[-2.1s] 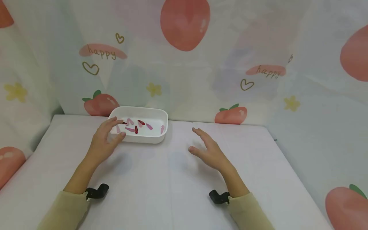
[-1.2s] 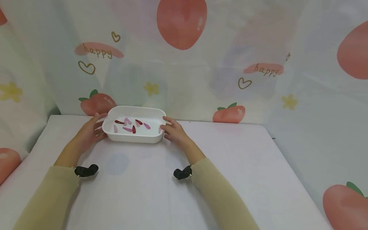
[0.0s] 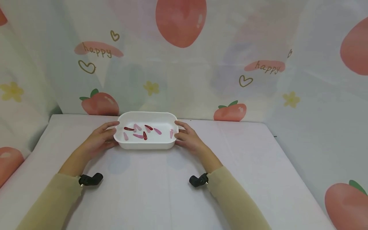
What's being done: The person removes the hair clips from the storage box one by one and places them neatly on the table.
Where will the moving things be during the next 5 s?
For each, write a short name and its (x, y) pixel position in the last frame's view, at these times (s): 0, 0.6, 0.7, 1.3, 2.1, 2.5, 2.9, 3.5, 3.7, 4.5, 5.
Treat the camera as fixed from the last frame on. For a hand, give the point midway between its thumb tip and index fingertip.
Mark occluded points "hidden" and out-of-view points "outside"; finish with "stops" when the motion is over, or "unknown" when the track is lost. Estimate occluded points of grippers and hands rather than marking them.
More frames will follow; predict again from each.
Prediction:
white storage box: (146, 130) (155, 136) (157, 137) (165, 142) (176, 149) stops
purple-pink hair clip: (158, 132) (158, 132) (158, 132) (158, 132) (158, 132) (158, 132) (158, 132) (158, 132) (158, 132) (158, 132) (186, 148)
left hand: (125, 126) (134, 132) (135, 132) (142, 139) (152, 146) stops
right hand: (181, 129) (191, 134) (193, 135) (201, 141) (213, 149) (215, 149) (214, 125) (193, 134) (192, 138) (189, 148) (188, 152)

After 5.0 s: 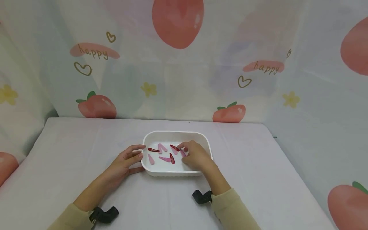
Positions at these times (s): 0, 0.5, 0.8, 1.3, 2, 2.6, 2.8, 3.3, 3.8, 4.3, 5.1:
purple-pink hair clip: (183, 153) (184, 155) (180, 157) (181, 147) (192, 141) (207, 136) (212, 135) (215, 140) (215, 148) stops
right hand: (187, 154) (189, 155) (188, 156) (185, 144) (198, 136) (213, 130) (218, 129) (221, 134) (219, 142) (223, 144) (222, 144)

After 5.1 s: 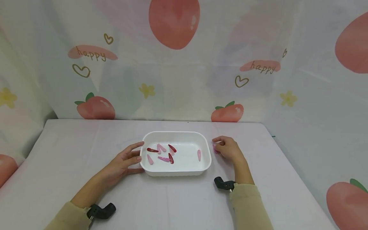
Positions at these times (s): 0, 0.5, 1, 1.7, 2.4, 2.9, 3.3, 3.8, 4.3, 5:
dark red hair clip: (171, 158) (171, 158) (171, 158) (171, 158) (178, 163) (180, 162) (178, 161) (178, 156) (181, 152) (198, 140)
right hand: (220, 144) (216, 134) (200, 135) (179, 151) (183, 160) (184, 159) (186, 160) (184, 158) (183, 150) (201, 136)

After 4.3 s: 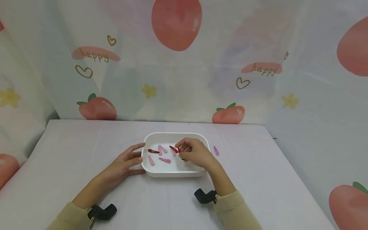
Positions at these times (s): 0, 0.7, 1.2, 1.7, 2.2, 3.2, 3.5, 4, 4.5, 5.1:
dark red hair clip: (182, 153) (199, 141) (208, 139) (212, 139) (215, 139) (224, 146) (222, 149) stops
right hand: (185, 151) (202, 137) (212, 134) (216, 134) (221, 134) (229, 142) (228, 143) (227, 144) (221, 136) (204, 135)

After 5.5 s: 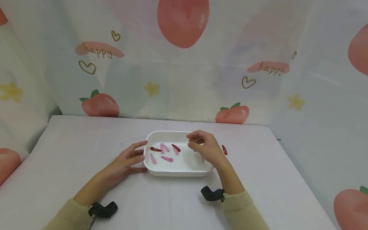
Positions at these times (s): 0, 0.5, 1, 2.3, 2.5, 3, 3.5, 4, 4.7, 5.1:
purple-pink hair clip: (167, 158) (167, 158) (167, 158) (166, 158) (166, 158) (166, 152) (168, 148) (183, 138) (210, 137) (218, 136)
right hand: (195, 141) (181, 145) (174, 140) (173, 158) (172, 157) (173, 150) (175, 145) (188, 134) (214, 132) (222, 130)

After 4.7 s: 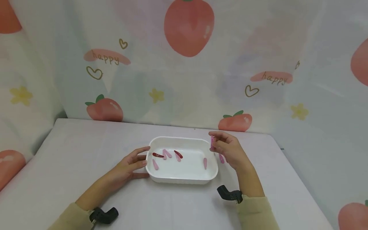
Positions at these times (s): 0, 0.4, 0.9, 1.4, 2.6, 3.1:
purple-pink hair clip: (213, 143) (221, 142) (226, 143) (230, 150) (231, 156) (232, 157)
right hand: (217, 138) (225, 137) (231, 137) (236, 144) (237, 152) (235, 144)

